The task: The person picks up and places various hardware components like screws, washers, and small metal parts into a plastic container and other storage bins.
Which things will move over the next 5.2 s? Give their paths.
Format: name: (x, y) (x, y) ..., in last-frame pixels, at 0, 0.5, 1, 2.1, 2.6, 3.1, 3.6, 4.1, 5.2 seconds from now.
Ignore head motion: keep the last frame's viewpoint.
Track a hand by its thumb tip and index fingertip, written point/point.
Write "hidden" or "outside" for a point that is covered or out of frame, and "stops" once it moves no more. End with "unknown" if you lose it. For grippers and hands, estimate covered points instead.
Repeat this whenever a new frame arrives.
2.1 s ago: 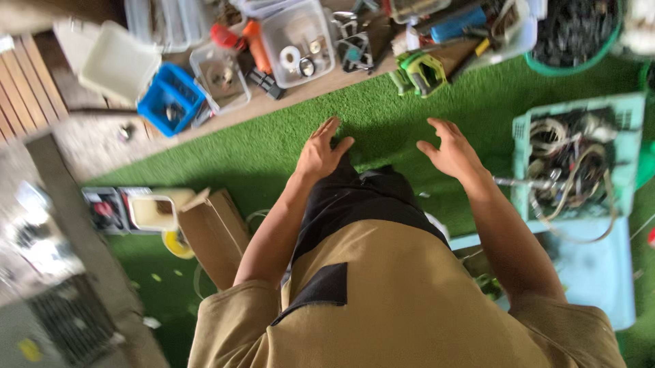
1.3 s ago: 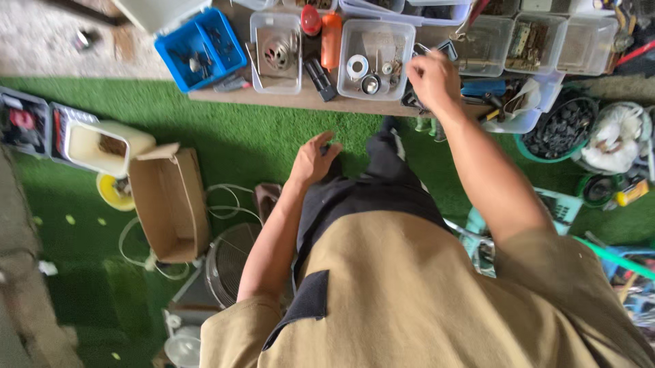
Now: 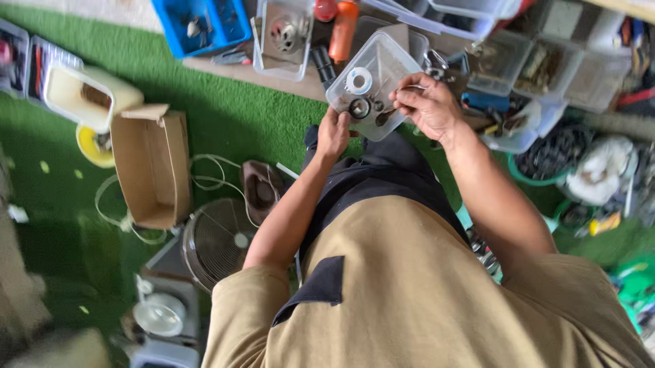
clear square plastic container: (374, 86) (443, 111) (491, 112) (460, 113) (399, 157) (361, 171) (270, 137) (203, 120) (174, 70)
small metal pin: (409, 88) (466, 90) (504, 91) hidden hidden hidden hidden hidden hidden
left hand: (346, 113)/(350, 99) (396, 121)/(400, 109) (436, 140)/(431, 127) (424, 153)/(411, 134) (376, 192)/(367, 171) (344, 205)/(336, 184) (272, 172)/(269, 161) (227, 166)/(221, 157) (204, 123)/(196, 115)
right hand: (403, 95)/(403, 87) (495, 133)/(489, 129) (505, 94)/(503, 91) (461, 152)/(461, 145) (388, 195)/(388, 190) (333, 215)/(329, 211) (282, 92)/(284, 96) (219, 23)/(226, 27) (191, 53)/(189, 50)

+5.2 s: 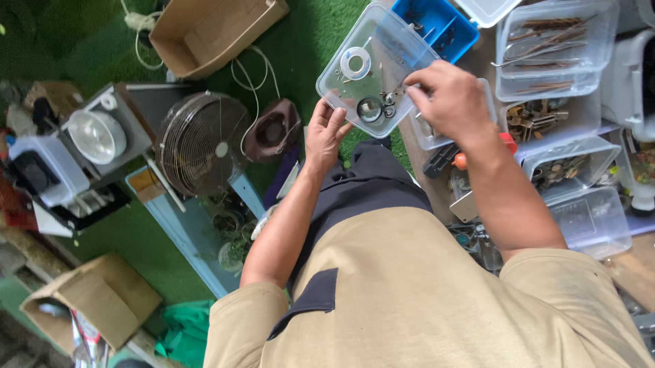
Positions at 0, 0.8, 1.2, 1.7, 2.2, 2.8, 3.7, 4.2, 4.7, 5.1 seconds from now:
clear square plastic container: (377, 70) (354, 66) (325, 48) (342, 39) (352, 45) (347, 64) (331, 55) (332, 61) (317, 83) (309, 68)
thin metal nail: hidden (254, 37) (254, 37) (254, 37) (243, 27) (275, 47) (401, 32) hidden hidden hidden
short silver metal rod: hidden (289, 19) (289, 19) (289, 19) (289, 19) (289, 19) (289, 19) (289, 19) (306, 25) (323, 31)
left hand: (341, 111)/(337, 92) (312, 87)/(319, 72) (286, 71)/(291, 61) (298, 63)/(302, 48) (302, 65)/(312, 51) (302, 78)/(313, 67) (290, 73)/(295, 64) (297, 75)/(306, 57) (279, 85)/(294, 73) (267, 75)/(282, 65)
right hand: (410, 90)/(410, 84) (375, 86)/(382, 88) (417, 59)/(424, 58) (413, 44)/(418, 42) (329, 69)/(329, 54) (341, 70)/(346, 72) (413, 55)/(420, 54) (306, 41)/(303, 29) (302, 69)/(304, 64) (318, 43)/(320, 49)

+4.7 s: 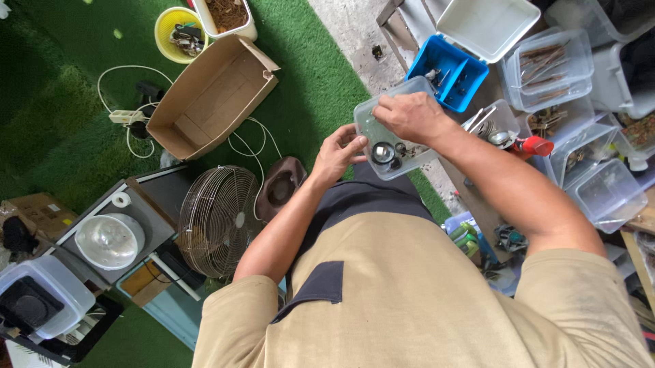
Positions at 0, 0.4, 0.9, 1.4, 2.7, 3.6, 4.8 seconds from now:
clear square plastic container: (395, 129) (384, 118) (389, 121) (412, 123) (463, 102) (423, 122) (468, 164)
short silver metal rod: (423, 81) (453, 82) (494, 99) (509, 97) hidden hidden hidden
left hand: (364, 138)/(364, 126) (348, 132)/(351, 121) (353, 130)/(356, 121) (377, 129)/(378, 121) (426, 109)/(421, 99) (389, 133)/(388, 116) (443, 160)/(439, 148)
right hand: (383, 120)/(383, 115) (458, 91)/(450, 96) (503, 104)/(489, 109) (517, 104)/(503, 108) (581, 65)/(598, 45) (418, 114)/(423, 111) (499, 176)/(495, 167)

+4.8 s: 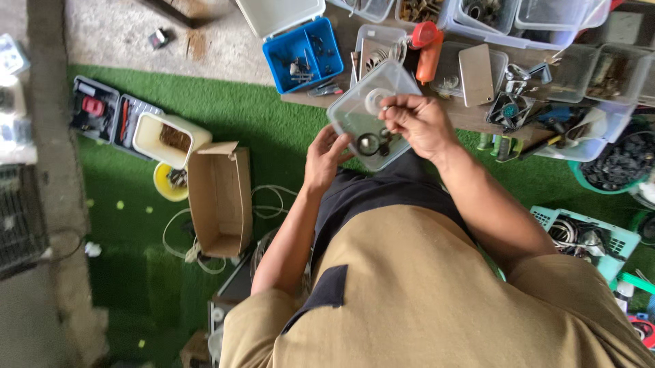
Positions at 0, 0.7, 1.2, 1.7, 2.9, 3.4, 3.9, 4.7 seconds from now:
clear square plastic container: (375, 114) (450, 90) (466, 87) (481, 105) (590, 107) (562, 115) (578, 108) (572, 112)
small metal screw: (385, 108) (497, 82) (519, 84) (531, 118) outside outside (598, 69) hidden
left hand: (345, 135)/(344, 122) (418, 118)/(413, 110) (432, 111)/(428, 101) (442, 109)/(444, 103) (564, 123)/(554, 114) (542, 134)/(531, 123) (555, 131)/(545, 121) (553, 134)/(539, 125)
right hand: (392, 111)/(385, 105) (495, 87)/(496, 81) (524, 87)/(519, 81) (522, 123)/(536, 114) outside outside (597, 72)/(599, 67) (560, 47)/(568, 40)

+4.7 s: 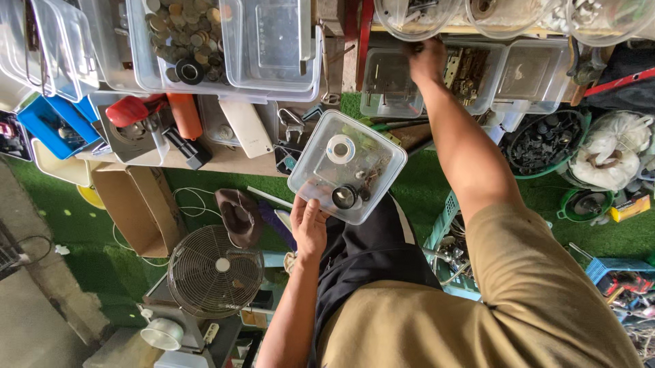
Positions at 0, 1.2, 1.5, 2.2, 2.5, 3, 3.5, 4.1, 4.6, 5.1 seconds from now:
clear square plastic container: (347, 167) (265, 243) (242, 258) (240, 270) (236, 273) (236, 273) (234, 273) (253, 273) (253, 265) (243, 239)
small round metal fitting: hidden hidden hidden hidden hidden hidden hidden hidden (253, 285) (247, 244)
left hand: (312, 202)/(314, 183) (233, 269)/(235, 235) (215, 279)/(219, 246) (211, 282)/(221, 251) (206, 285)/(217, 252) (205, 285)/(216, 251) (204, 284)/(216, 251) (219, 280)/(230, 257) (226, 272)/(237, 247) (215, 251)/(225, 224)
right hand: (401, 46)/(410, 36) (278, 277)/(273, 270) (256, 274)/(257, 272) (240, 288)/(236, 296) (245, 279)/(241, 288) (236, 294)/(232, 307) (254, 285)/(253, 285) (237, 296)/(240, 297) (253, 287)/(259, 283) (249, 248)/(250, 243)

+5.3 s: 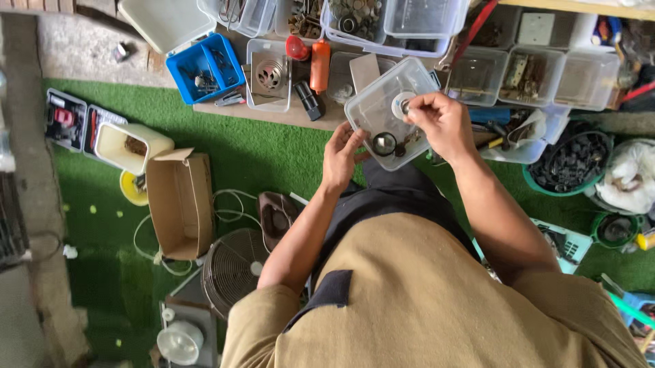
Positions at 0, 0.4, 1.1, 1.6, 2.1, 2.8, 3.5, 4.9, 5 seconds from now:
clear square plastic container: (393, 112) (392, 58) (401, 18) (405, 6) stops
small round metal fitting: (406, 106) (424, 60) (447, 52) (446, 60) (553, 62) outside outside outside outside
left hand: (359, 131)/(359, 120) (359, 90)/(359, 85) (382, 47)/(379, 57) (437, 68)/(443, 44) (544, 66)/(543, 59) outside (643, 152)/outside outside outside
right hand: (412, 112)/(411, 106) (436, 57)/(428, 57) (454, 63)/(456, 52) (449, 83)/(454, 70) (567, 68)/(571, 64) outside outside unknown

